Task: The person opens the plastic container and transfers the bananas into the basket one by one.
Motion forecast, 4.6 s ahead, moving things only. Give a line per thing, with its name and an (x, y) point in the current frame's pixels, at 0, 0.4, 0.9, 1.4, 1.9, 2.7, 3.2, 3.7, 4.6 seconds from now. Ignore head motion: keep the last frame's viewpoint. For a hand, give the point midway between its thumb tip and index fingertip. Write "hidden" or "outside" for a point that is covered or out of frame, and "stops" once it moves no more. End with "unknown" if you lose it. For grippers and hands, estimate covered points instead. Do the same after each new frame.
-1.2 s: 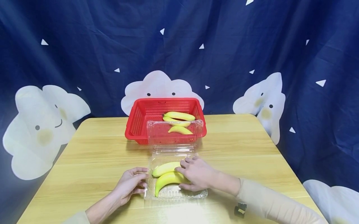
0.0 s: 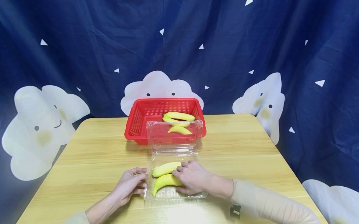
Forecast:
yellow banana: (171, 180) (170, 180) (172, 180) (172, 177) (175, 173) (182, 167) (187, 164) (191, 160) (191, 138)
right hand: (175, 184) (175, 184) (176, 182) (177, 179) (180, 175) (189, 170) (194, 166) (200, 162) (200, 141)

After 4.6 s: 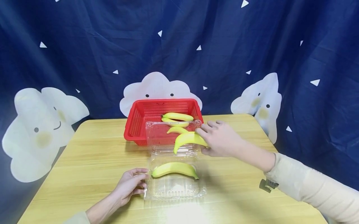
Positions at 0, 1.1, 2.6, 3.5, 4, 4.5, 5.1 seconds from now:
yellow banana: (190, 138) (195, 112) (196, 109) (194, 109) (190, 111) (186, 114) (186, 122)
right hand: (199, 141) (202, 114) (202, 112) (200, 111) (195, 113) (191, 115) (190, 120)

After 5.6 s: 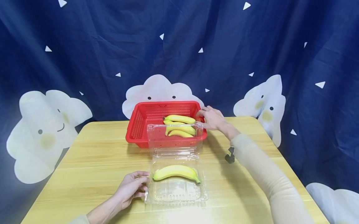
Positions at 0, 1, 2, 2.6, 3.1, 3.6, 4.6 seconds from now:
right hand: (196, 120) (211, 119) (213, 125) (209, 133) (202, 145) (192, 158) (181, 171)

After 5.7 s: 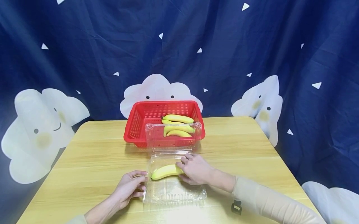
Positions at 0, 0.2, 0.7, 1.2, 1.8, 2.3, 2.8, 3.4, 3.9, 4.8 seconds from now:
pale yellow banana: (174, 170) (174, 170) (174, 170) (175, 169) (177, 163) (180, 158) (182, 149) (186, 130) (191, 116) (196, 108)
right hand: (178, 172) (179, 173) (179, 173) (179, 172) (184, 167) (188, 161) (191, 150) (196, 131) (201, 118) (205, 111)

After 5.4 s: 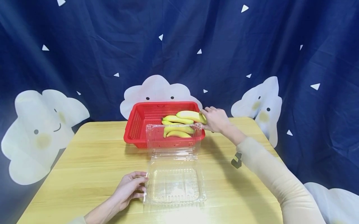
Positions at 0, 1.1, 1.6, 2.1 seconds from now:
right hand: (199, 119) (194, 114) (191, 113) unknown

